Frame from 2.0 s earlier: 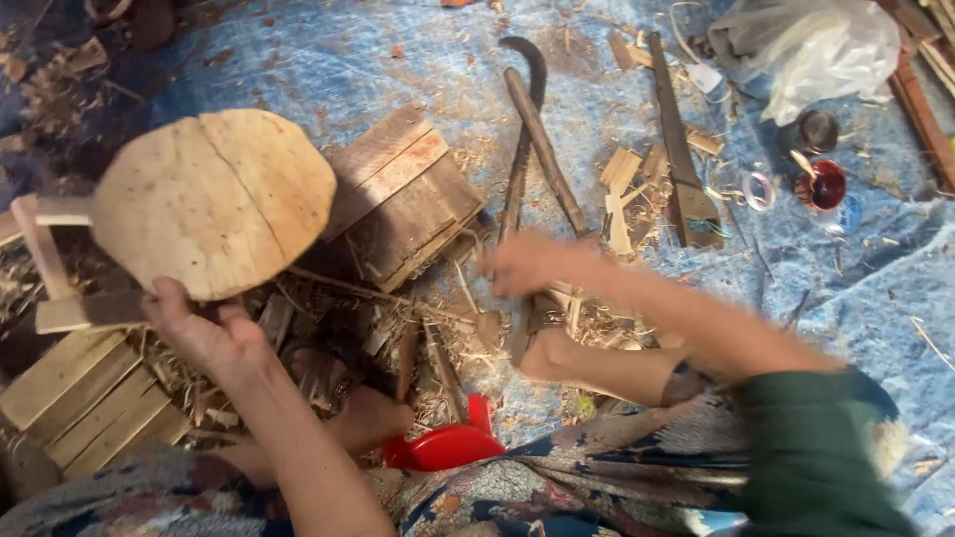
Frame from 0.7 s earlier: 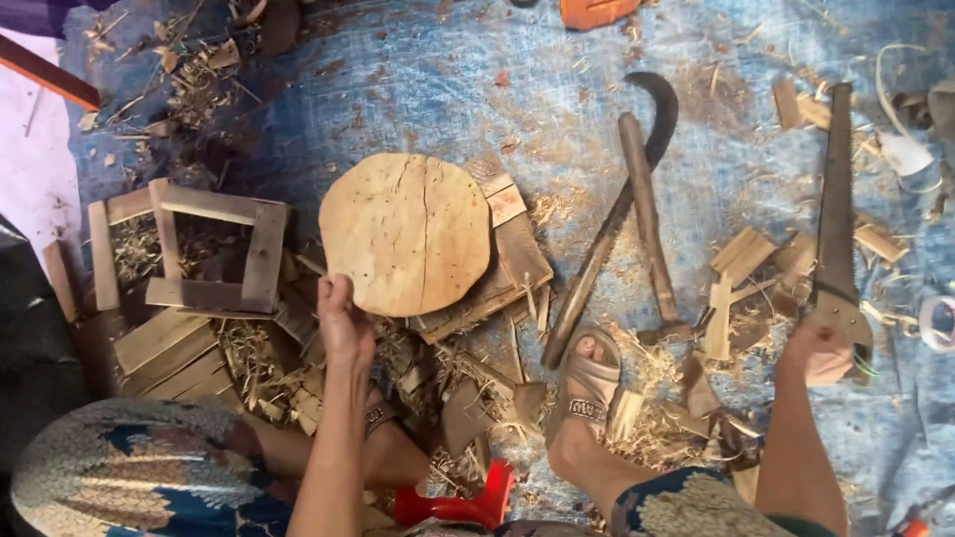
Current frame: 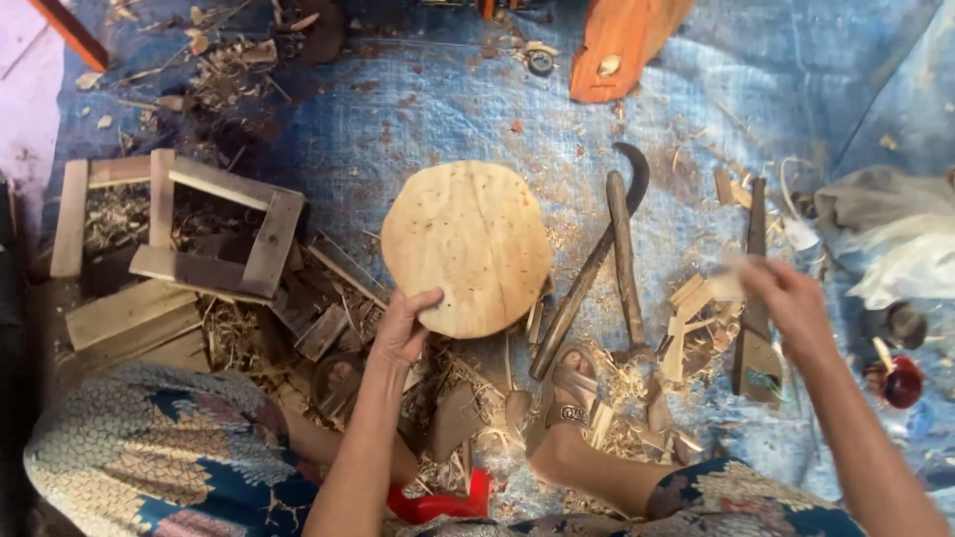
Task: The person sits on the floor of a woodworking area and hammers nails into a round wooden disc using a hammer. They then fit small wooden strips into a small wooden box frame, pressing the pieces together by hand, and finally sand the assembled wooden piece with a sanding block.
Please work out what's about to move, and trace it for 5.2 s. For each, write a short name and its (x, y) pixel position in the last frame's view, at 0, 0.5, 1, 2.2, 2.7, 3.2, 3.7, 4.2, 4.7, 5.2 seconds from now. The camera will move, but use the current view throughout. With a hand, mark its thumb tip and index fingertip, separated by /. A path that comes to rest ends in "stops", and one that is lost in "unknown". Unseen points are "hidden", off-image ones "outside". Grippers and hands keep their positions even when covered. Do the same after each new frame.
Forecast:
round wooden disc: (466, 249) (510, 256) (498, 269) (454, 250) (456, 263) (442, 257) (458, 249) stops
small piece of sandpaper: (727, 280) (609, 254) (591, 254) (477, 188) (459, 207) (465, 196) hidden hidden hidden hidden
left hand: (440, 292)/(435, 263) (463, 323)/(460, 289) (433, 294)/(445, 262) (444, 290)/(440, 249) (445, 285)/(442, 246) (441, 272)/(420, 226) (452, 258)/(459, 224) stops
right hand: (747, 274)/(741, 271) (609, 252)/(601, 234) (595, 253)/(591, 245) (489, 198)/(473, 171) (495, 216)/(458, 192) (491, 216)/(454, 191) (480, 225)/(440, 206) (471, 235)/(437, 213) (472, 223)/(436, 204) (481, 233)/(440, 209)

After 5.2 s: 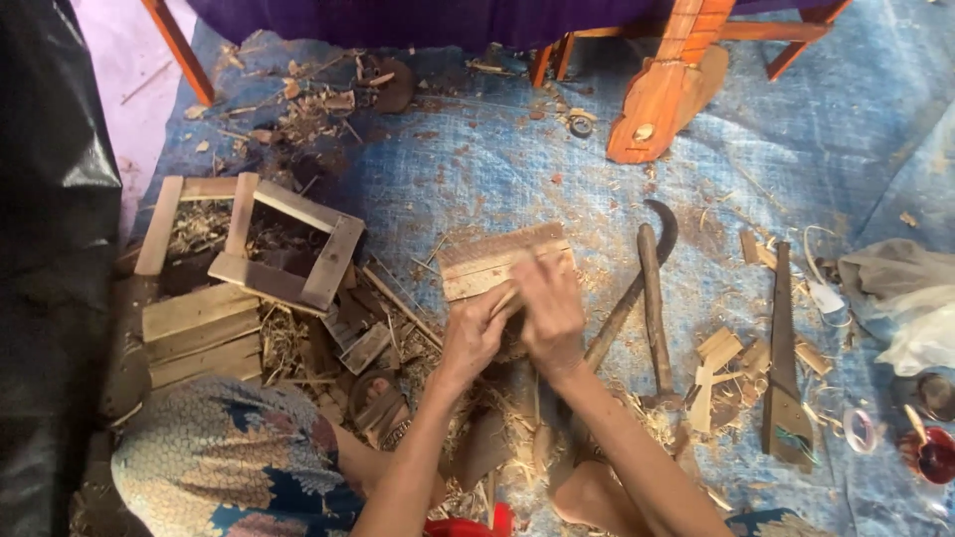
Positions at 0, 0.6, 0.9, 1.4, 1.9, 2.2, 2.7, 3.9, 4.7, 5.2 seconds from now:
small piece of sandpaper: hidden (534, 263) (535, 280) (536, 283) (545, 279) (521, 291) (515, 298) (529, 283) (514, 296) (536, 269)
right hand: (545, 288)/(518, 261) (545, 290)/(520, 262) (544, 286)/(532, 262) (543, 295)/(537, 281) (549, 287)/(537, 266) (544, 290)/(520, 276) (539, 286)/(516, 272) (544, 286)/(514, 274) (539, 290)/(509, 274) (556, 281)/(533, 255)

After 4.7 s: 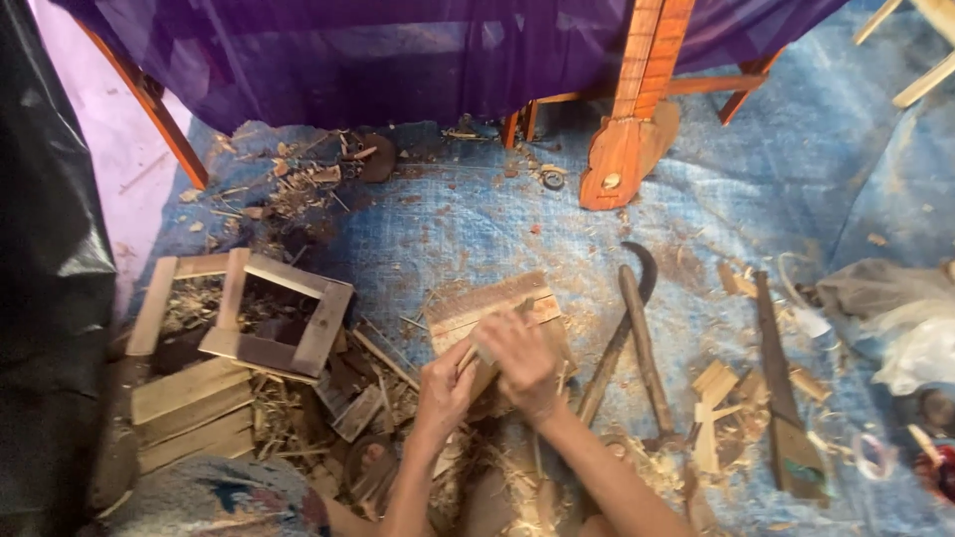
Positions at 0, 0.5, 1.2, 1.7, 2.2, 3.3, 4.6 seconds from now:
round wooden disc: (479, 362) (485, 356) (491, 353) (490, 353) (494, 348) (483, 359) (491, 346)
small piece of sandpaper: (485, 343) (504, 315) (516, 307) (507, 317) (498, 328) (479, 330) (483, 334)
left hand: (469, 364)/(479, 331) (473, 371)/(482, 336) (473, 376)/(481, 336) (470, 367)/(475, 335) (486, 344)/(499, 319) (473, 355)/(484, 337) (467, 357)/(481, 341)
right hand: (509, 335)/(478, 322) (524, 325)/(499, 302) (535, 316)/(507, 288) (524, 326)/(499, 301) (529, 327)/(501, 304) (501, 330)/(478, 311) (502, 338)/(480, 318)

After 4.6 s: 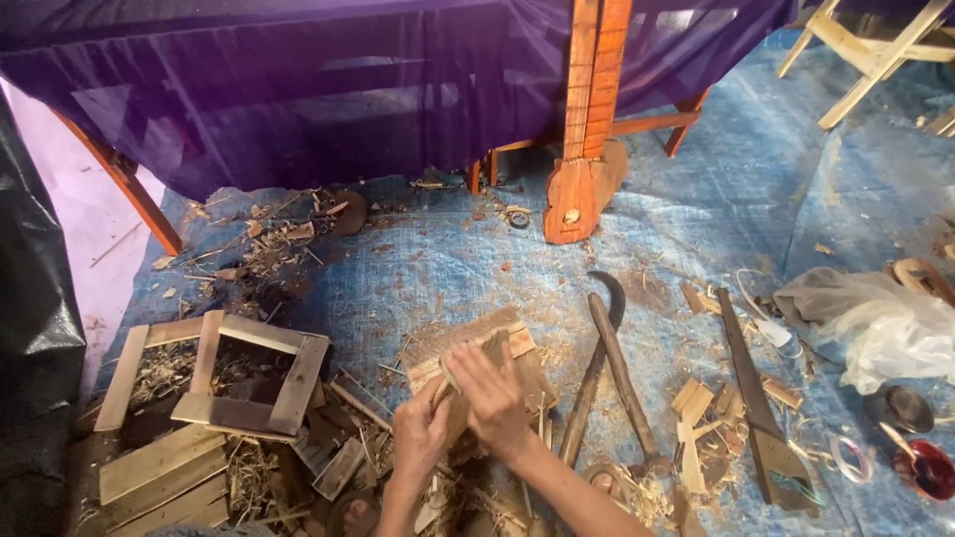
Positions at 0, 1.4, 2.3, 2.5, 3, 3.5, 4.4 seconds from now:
small piece of sandpaper: (454, 368) (457, 360) (474, 349) (466, 353) (468, 351) (497, 341) (466, 373)
right hand: (473, 371)/(449, 353) (462, 379)/(441, 367) (482, 370)/(458, 351) (470, 378)/(448, 359) (476, 373)/(452, 351) (503, 363)/(483, 334) (472, 373)/(452, 358)

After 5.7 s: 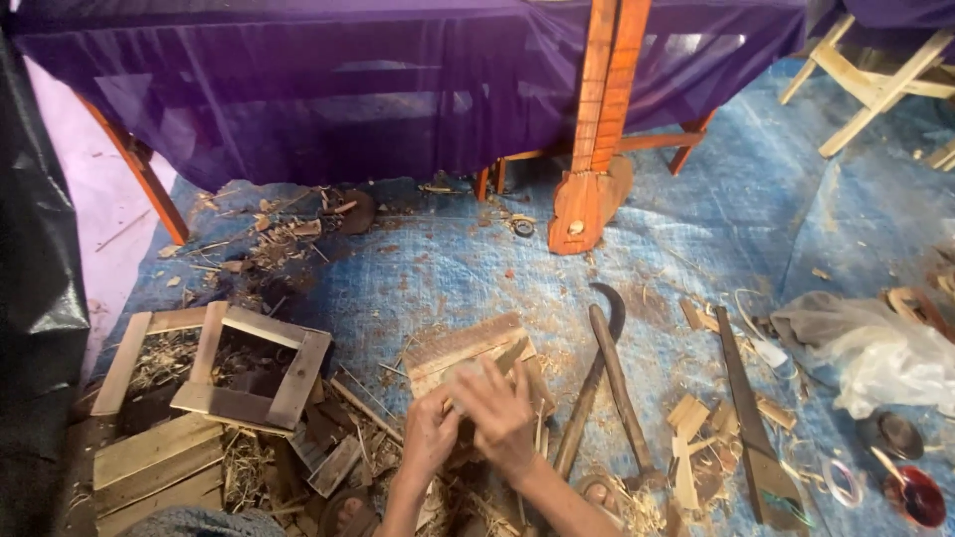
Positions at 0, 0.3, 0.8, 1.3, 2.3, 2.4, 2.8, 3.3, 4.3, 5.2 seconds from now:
small piece of sandpaper: (467, 377) (472, 369) (493, 352) (471, 368) (528, 344) (544, 364) (499, 428) (493, 427) (494, 430) (503, 335)
left hand: (455, 403)/(470, 385) (463, 403)/(473, 377) (462, 403)/(474, 374) (464, 401)/(476, 374) (461, 399)/(471, 371) (457, 396)/(464, 369) (455, 394)/(458, 369) (458, 394)/(463, 365) (460, 385)/(465, 358) (465, 393)/(471, 360)
right hand: (490, 389)/(456, 367) (497, 379)/(467, 356) (519, 370)/(487, 345) (496, 380)/(463, 358) (546, 361)/(534, 337) (549, 373)/(546, 360) (507, 427)/(508, 423) (501, 423)/(499, 418) (498, 427)/(498, 419) (519, 353)/(495, 334)

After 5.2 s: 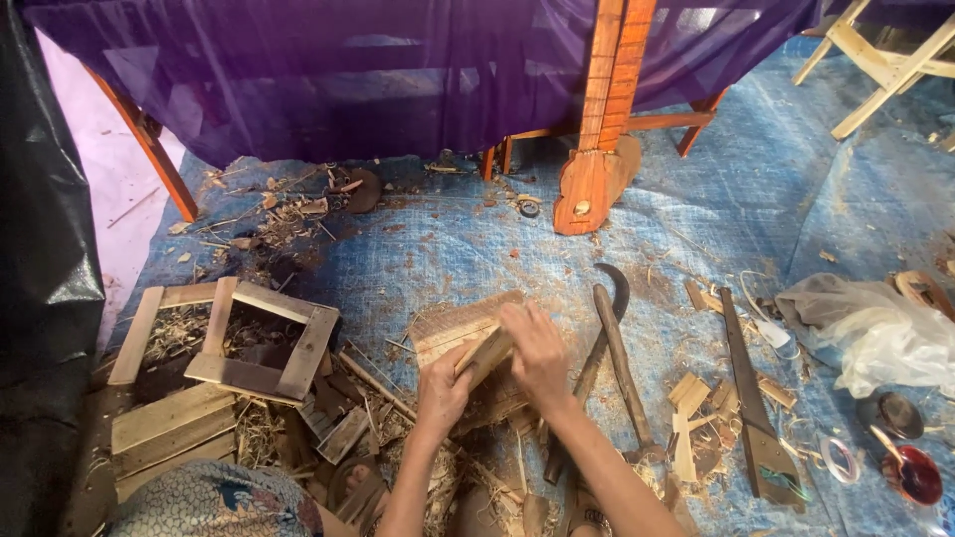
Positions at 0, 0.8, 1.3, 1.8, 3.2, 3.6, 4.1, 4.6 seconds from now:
small piece of sandpaper: (509, 313) (542, 315) (546, 320) (557, 332) (506, 344) (530, 324) (533, 322) (503, 336)
right hand: (524, 332)/(501, 312) (549, 319)/(542, 295) (555, 318)/(555, 315) (553, 324)/(561, 318) (516, 336)/(496, 328) (531, 331)/(525, 314) (535, 323)/(530, 321) (507, 350)/(498, 324)

